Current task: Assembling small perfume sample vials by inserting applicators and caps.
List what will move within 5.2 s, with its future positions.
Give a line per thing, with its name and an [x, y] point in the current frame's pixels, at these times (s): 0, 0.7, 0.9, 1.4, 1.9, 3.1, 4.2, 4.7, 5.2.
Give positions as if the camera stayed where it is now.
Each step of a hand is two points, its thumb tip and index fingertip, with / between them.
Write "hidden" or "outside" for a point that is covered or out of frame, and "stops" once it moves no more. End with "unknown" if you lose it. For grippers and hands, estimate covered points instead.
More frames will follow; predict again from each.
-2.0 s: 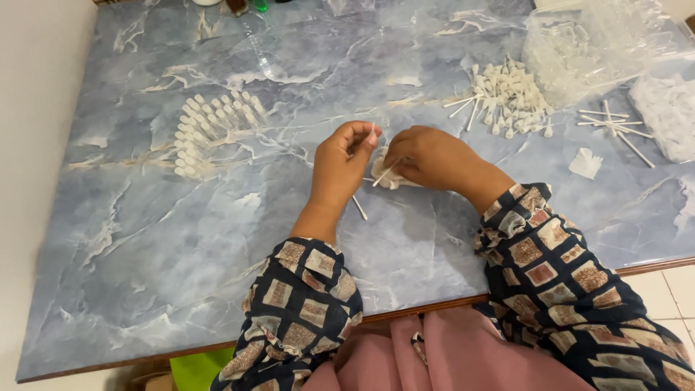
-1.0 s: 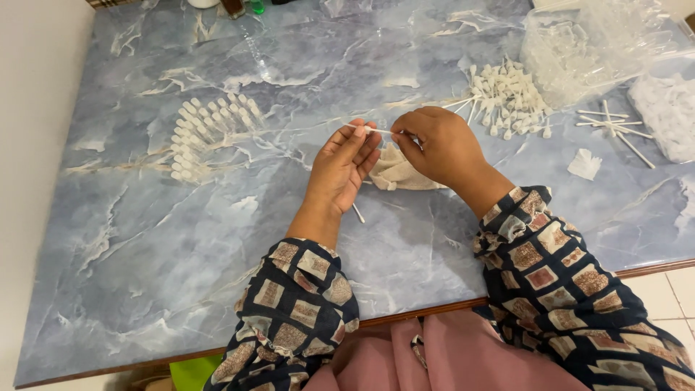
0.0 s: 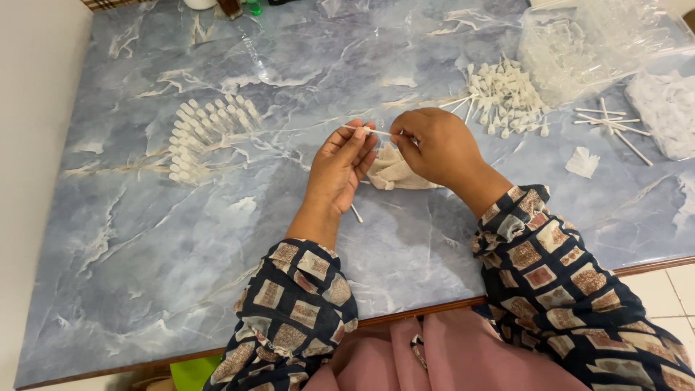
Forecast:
cream wiping cloth: [395, 172] [395, 172] [381, 168] [398, 173] [393, 160] [392, 167] [388, 167] [389, 177] [394, 183]
white cotton swab: [386, 134] [376, 166] [373, 174] [365, 195] stops
white vial cap with applicator wand: [359, 129] [351, 127] [355, 128] [364, 134] [370, 153] [383, 153] [364, 146] [373, 147] [362, 123]
left hand: [362, 130]/[362, 125] [357, 128]/[354, 123] [361, 131]/[359, 122] [366, 138]/[373, 124] [383, 153]/[379, 140] [389, 157]/[388, 147] [373, 144]/[368, 126] [382, 146]/[378, 127] [370, 121]/[370, 97]
right hand: [396, 135]/[396, 132] [387, 170]/[388, 164] [375, 189]/[376, 178] [415, 169]/[409, 157] [402, 143]/[399, 133] [398, 150]/[386, 138] [402, 159]/[395, 144] [385, 148]/[381, 137] [388, 111]/[388, 97]

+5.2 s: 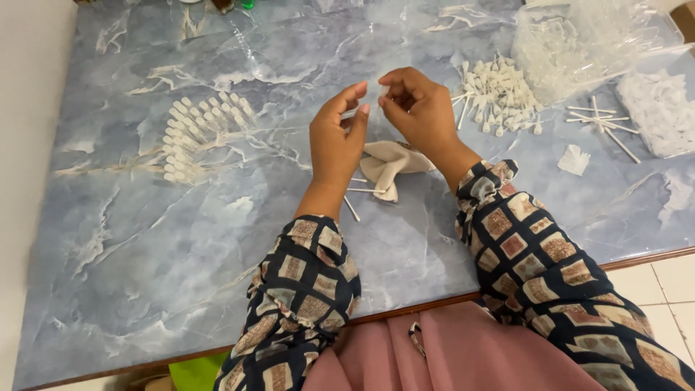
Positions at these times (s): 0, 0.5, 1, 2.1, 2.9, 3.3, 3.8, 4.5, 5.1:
white vial cap with applicator wand: [357, 111] hidden hidden hidden [363, 120] [355, 111] [368, 110] [374, 99] [373, 105]
small clear sample vial: hidden hidden [375, 121] [373, 108] [375, 107] [371, 108] [377, 106] [373, 112] [364, 115]
left hand: [365, 109]/[365, 85] [379, 134]/[373, 116] [375, 132]/[374, 120] [373, 120]/[373, 106] [373, 121]/[368, 100] [365, 116]/[354, 95] [370, 119]/[361, 102] [369, 120]/[370, 103] [367, 124]/[354, 105]
right hand: [383, 99]/[382, 85] [379, 111]/[377, 93] [377, 117]/[372, 109] [376, 135]/[370, 94] [375, 130]/[377, 90] [382, 115]/[383, 102] [386, 108]/[388, 94] [375, 126]/[374, 88] [377, 121]/[378, 97]

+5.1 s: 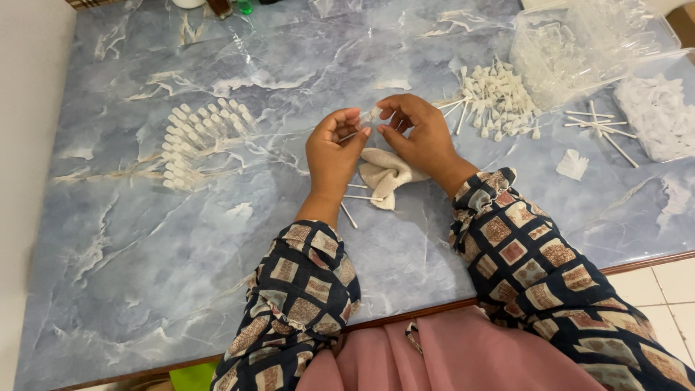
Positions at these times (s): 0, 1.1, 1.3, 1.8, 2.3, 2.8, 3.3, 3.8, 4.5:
white vial cap with applicator wand: [375, 112] [381, 104] [375, 100] [375, 109] [376, 110] [298, 90] [261, 131] [257, 134] [256, 134]
small clear sample vial: [366, 122] [375, 116] [376, 114] [373, 121] [373, 122] [299, 104] [264, 142] stops
left hand: [369, 130]/[356, 111] [373, 130]/[364, 104] [375, 130]/[366, 106] [372, 131]/[365, 110] [373, 132]/[369, 113] [298, 115]/[293, 95] [261, 148]/[257, 136] [256, 149]/[255, 141] [256, 149]/[253, 141]
right hand: [379, 127]/[380, 104] [384, 116]/[387, 96] [381, 120]/[386, 96] [377, 125]/[378, 109] [379, 126]/[379, 116] [310, 107]/[308, 101] [269, 145]/[267, 137] stops

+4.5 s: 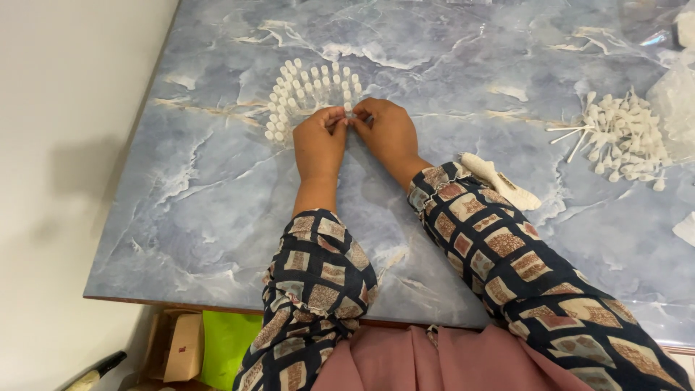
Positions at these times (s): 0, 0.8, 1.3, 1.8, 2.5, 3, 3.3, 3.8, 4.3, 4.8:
left hand: [344, 122]/[343, 113] [345, 121]/[343, 109] [357, 106]/[356, 94] [483, 135]/[489, 127] [475, 146]/[484, 142] [475, 147]/[483, 148] [513, 144]/[518, 139] outside outside outside
right hand: [354, 122]/[355, 113] [356, 120]/[357, 112] [379, 116]/[379, 96] [480, 134]/[480, 120] [481, 147]/[480, 124] [483, 149]/[482, 125] [513, 132]/[515, 108] outside outside outside

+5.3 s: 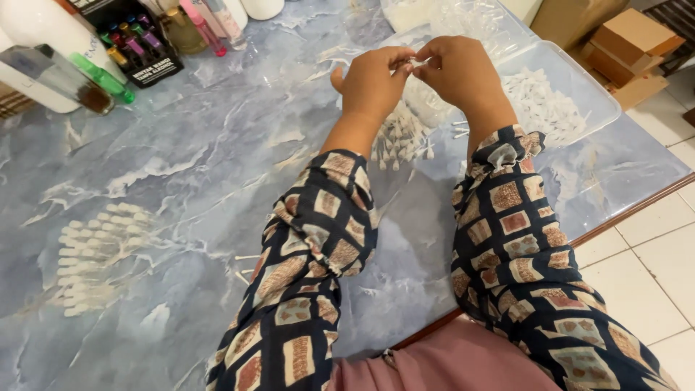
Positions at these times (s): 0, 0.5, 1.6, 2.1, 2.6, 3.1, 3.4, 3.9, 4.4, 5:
small clear sample vial: [414, 63] [341, 125] [281, 150] [283, 149] [283, 150] [285, 148] [285, 146] [284, 149] [281, 150] [277, 150]
left hand: [406, 64]/[416, 59] [337, 130]/[341, 119] [280, 160]/[274, 143] [282, 158]/[277, 143] [282, 158]/[276, 145] [287, 160]/[280, 146] [284, 159]/[281, 146] [283, 159]/[279, 147] [282, 159]/[275, 150] [278, 158]/[268, 148]
right hand: [415, 66]/[420, 61] [343, 127]/[346, 119] [291, 152]/[288, 142] [295, 152]/[292, 143] [298, 148]/[294, 138] [292, 152]/[287, 135] [290, 156]/[283, 133] [289, 159]/[279, 136] stops

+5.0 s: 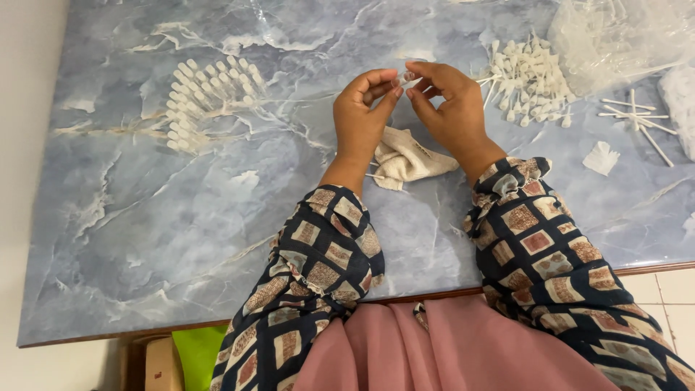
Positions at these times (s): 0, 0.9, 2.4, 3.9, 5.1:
right hand: [412, 89]/[407, 65] [415, 82]/[415, 64] [413, 89]/[409, 82] stops

